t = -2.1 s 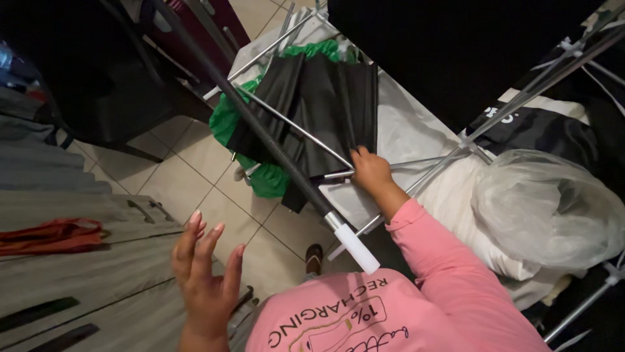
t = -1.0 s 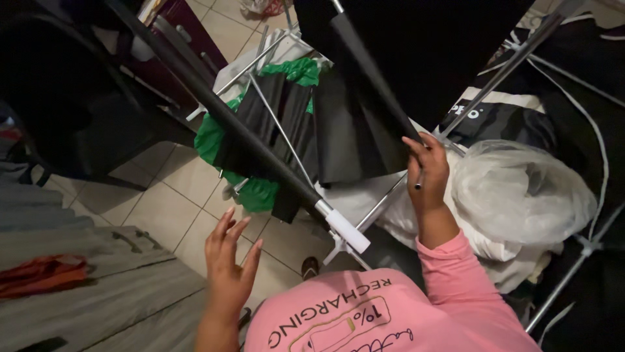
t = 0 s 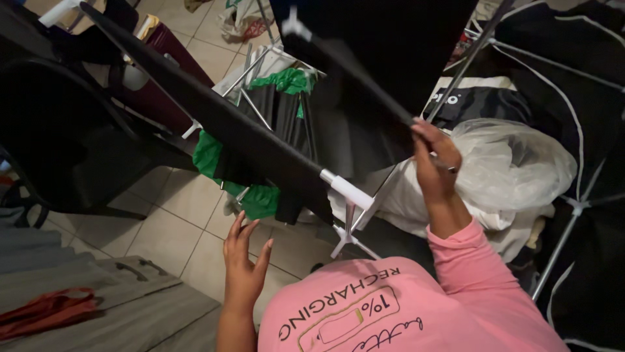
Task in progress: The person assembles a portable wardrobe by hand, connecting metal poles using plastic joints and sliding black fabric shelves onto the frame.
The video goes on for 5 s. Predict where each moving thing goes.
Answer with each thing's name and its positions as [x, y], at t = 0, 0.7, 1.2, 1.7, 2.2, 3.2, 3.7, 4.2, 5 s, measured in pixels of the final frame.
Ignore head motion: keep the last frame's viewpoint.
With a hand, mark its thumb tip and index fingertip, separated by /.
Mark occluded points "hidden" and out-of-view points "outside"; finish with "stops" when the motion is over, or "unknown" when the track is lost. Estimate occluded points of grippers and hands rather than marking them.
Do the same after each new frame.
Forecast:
black fabric shelf with poles: [361, 112] [481, 151] [549, 187] [597, 263] [525, 230] [502, 247] [485, 268] [428, 241] [412, 237]
metal pole: [444, 164] [610, 222] outside outside outside outside outside [569, 301] outside
white plastic corner connector: hidden [383, 98] [452, 90] [485, 115] [468, 66] [564, 196] outside [551, 271] [555, 252]
white plastic corner connector: [294, 26] hidden hidden hidden [532, 59] outside outside [555, 226] [521, 195]
left hand: [270, 243]/[257, 222] [304, 239]/[302, 221] [390, 262]/[411, 246] [465, 192]/[463, 197] [457, 184]/[467, 173] [494, 222]/[509, 197] [473, 254]/[493, 239] [416, 233]/[416, 222] [401, 231]/[404, 224]
right hand: [416, 137]/[416, 128] [574, 180]/[591, 183] outside outside [617, 346]/outside [515, 315]/[526, 302] [609, 304]/outside [523, 262]/[539, 257] [557, 276]/[578, 265]

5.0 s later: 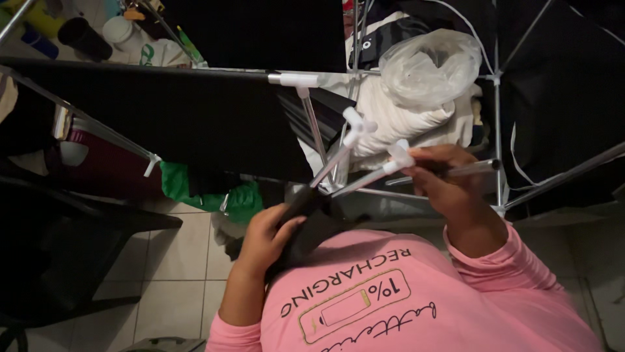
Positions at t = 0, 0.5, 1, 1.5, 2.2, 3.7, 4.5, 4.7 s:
black fabric shelf with poles: [305, 225] [314, 226] [316, 227] [326, 228] [268, 247] [259, 251] stops
metal pole: [469, 169] [444, 178] [450, 187] [436, 183] [395, 195] hidden [387, 214] [389, 213]
white plastic corner connector: [398, 156] [392, 157] [433, 179] [424, 170] [381, 209] [354, 205] [368, 238] [369, 243]
white plastic corner connector: [356, 125] [366, 132] [395, 150] [388, 143] [395, 156] [377, 168] [391, 209] [391, 210]
left hand: [299, 223]/[298, 214] [308, 223]/[313, 222] [315, 229]/[300, 225] [313, 227]/[310, 203] [340, 232]/[328, 222] [319, 234]/[319, 203] [337, 254]/[339, 232] [335, 258]/[339, 237]
right hand: [412, 172]/[416, 155] [409, 164]/[402, 147] [406, 172]/[424, 176] [401, 166]/[409, 164] [352, 204]/[364, 197] [366, 212]/[350, 195] [367, 243]/[352, 230] [358, 242]/[353, 238]

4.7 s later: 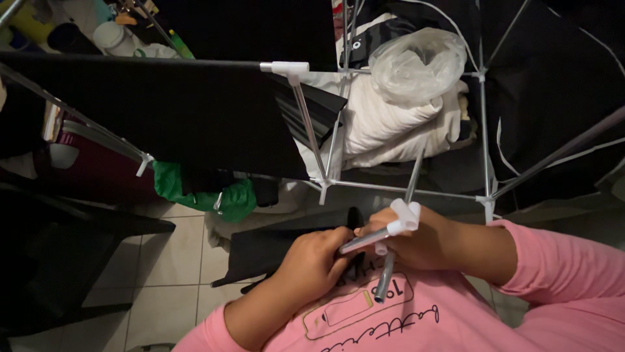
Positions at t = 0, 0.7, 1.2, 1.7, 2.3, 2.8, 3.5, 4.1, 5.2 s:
black fabric shelf with poles: [269, 251] [264, 251] [303, 249] [235, 252] [218, 230] [208, 241] [353, 204] [294, 164] [203, 110]
metal pole: [402, 220] [399, 208] [445, 174] [397, 153] [405, 144] [421, 138] hidden hidden [277, 120]
white plastic corner connector: [404, 217] [391, 197] [341, 171] [375, 164] [383, 170] [406, 145] hidden hidden hidden
left hand: [347, 263]/[351, 242] [348, 244]/[342, 236] [329, 229]/[334, 220] [322, 209]/[316, 200] [321, 202]/[303, 198] [294, 204]/[280, 198] [308, 121]/[310, 105] [222, 76]/[226, 70] [247, 235]/[246, 221]
right hand: [370, 247]/[365, 243] [376, 237]/[360, 225] [417, 184]/[406, 169] [371, 173]/[361, 156] [373, 189]/[369, 180] [391, 148]/[395, 152] [387, 193]/[375, 182] [279, 141]/[263, 121] [221, 135]/[227, 128]

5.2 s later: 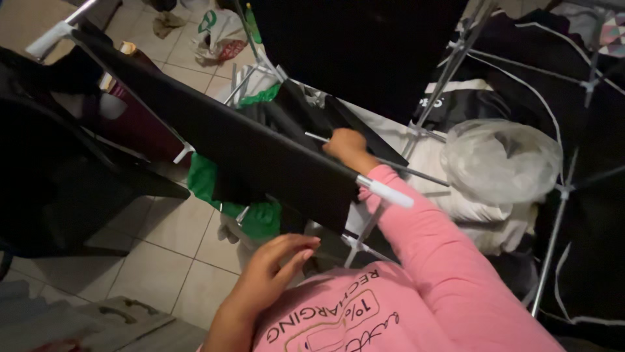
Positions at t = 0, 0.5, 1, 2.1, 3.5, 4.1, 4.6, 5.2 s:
black fabric shelf with poles: [327, 122] [359, 138] stops
metal pole: [381, 161] [380, 164] [456, 174] [458, 307] [490, 289] [467, 234] [366, 171] [357, 137]
white plastic corner connector: hidden hidden [450, 168] [453, 268] [403, 235] [330, 203] [265, 170] [280, 149]
white plastic T connector: [391, 195] [391, 195] [391, 195] [391, 195] [391, 195] [391, 195] [340, 149] [339, 127]
left hand: [307, 256]/[313, 243] [300, 260]/[308, 247] [326, 231]/[328, 220] [412, 266]/[436, 200] [431, 245]/[424, 225] [342, 212]/[349, 202] [289, 163]/[291, 166] [285, 167]/[285, 125]
right hand: [326, 147]/[334, 143] [335, 159]/[334, 148] [426, 159]/[416, 146] [410, 258]/[460, 247] [462, 241]/[457, 226] [448, 191]/[446, 175] [340, 171]/[334, 134] [331, 137]/[317, 116]

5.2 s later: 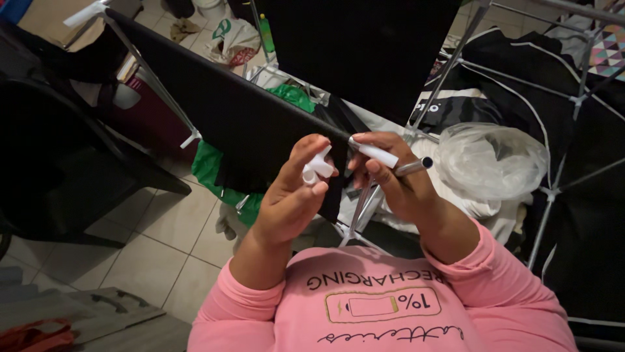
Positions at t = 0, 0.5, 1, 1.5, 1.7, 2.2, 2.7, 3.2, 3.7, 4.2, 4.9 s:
metal pole: [400, 171] [410, 105] [424, 98] [438, 93] [438, 92] [446, 89] [441, 104] [487, 125] [550, 79] outside [541, 110]
white plastic corner connector: [316, 168] [336, 146] [337, 149] hidden hidden hidden hidden hidden [398, 102] [425, 138] [405, 175]
white plastic T connector: [377, 154] [381, 121] [377, 115] [379, 123] [378, 128] [389, 138] [391, 144] [438, 163] [456, 143] [410, 138] [410, 138]
black fabric side panel: [234, 112] [234, 112] [234, 112] [239, 115] [243, 104] [248, 99] [255, 91] [244, 75] [292, 69] [266, 80] [266, 80]
left hand: [319, 189]/[327, 144] [325, 149]/[332, 145] [358, 152]/[348, 157] [353, 114]/[355, 72] [360, 113]/[365, 77] [379, 101]/[364, 104] [376, 105]/[361, 109] [357, 89]/[365, 80] [415, 96]/[425, 53] [453, 146]/[459, 130] [404, 169]/[406, 167]
right hand: [373, 167]/[361, 140] [385, 125]/[367, 104] [381, 115]/[367, 99] [380, 111]/[367, 106] [378, 116]/[369, 107] [388, 127]/[380, 118] [390, 128]/[382, 119] [440, 144]/[431, 130] [461, 131]/[463, 102] [515, 145]/[519, 114] [482, 179]/[494, 161]

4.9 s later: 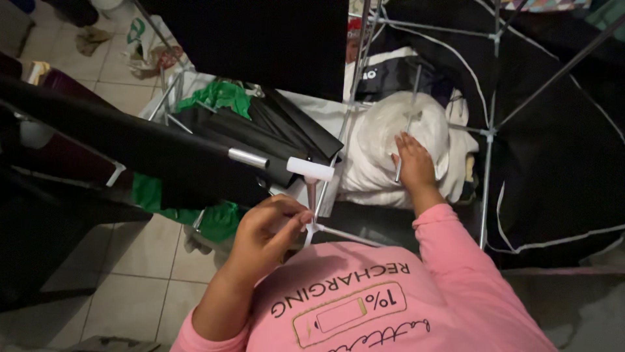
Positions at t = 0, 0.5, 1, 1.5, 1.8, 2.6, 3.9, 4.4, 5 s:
metal pole: [408, 122] [404, 122] [324, 162] stops
white plastic corner connector: [309, 225] [288, 217] [273, 210] hidden hidden hidden hidden hidden hidden
white plastic T connector: [311, 169] [311, 169] [311, 169] [311, 169] [291, 164] hidden hidden hidden hidden
left hand: [305, 220]/[307, 216] [284, 206]/[296, 202] [264, 199]/[279, 191] [275, 237]/[256, 229] [291, 218]/[283, 212] [307, 223]/[294, 226] [314, 222]/[306, 222] [320, 220]/[311, 226] [313, 214]/[302, 207]
right hand: [393, 155]/[396, 136] [406, 155]/[394, 139] [387, 132]/[383, 117] [279, 242]/[271, 179] [238, 214]/[281, 198] [270, 228]/[284, 206] [263, 224]/[293, 210] [292, 235]/[312, 213] [309, 263]/[342, 232]

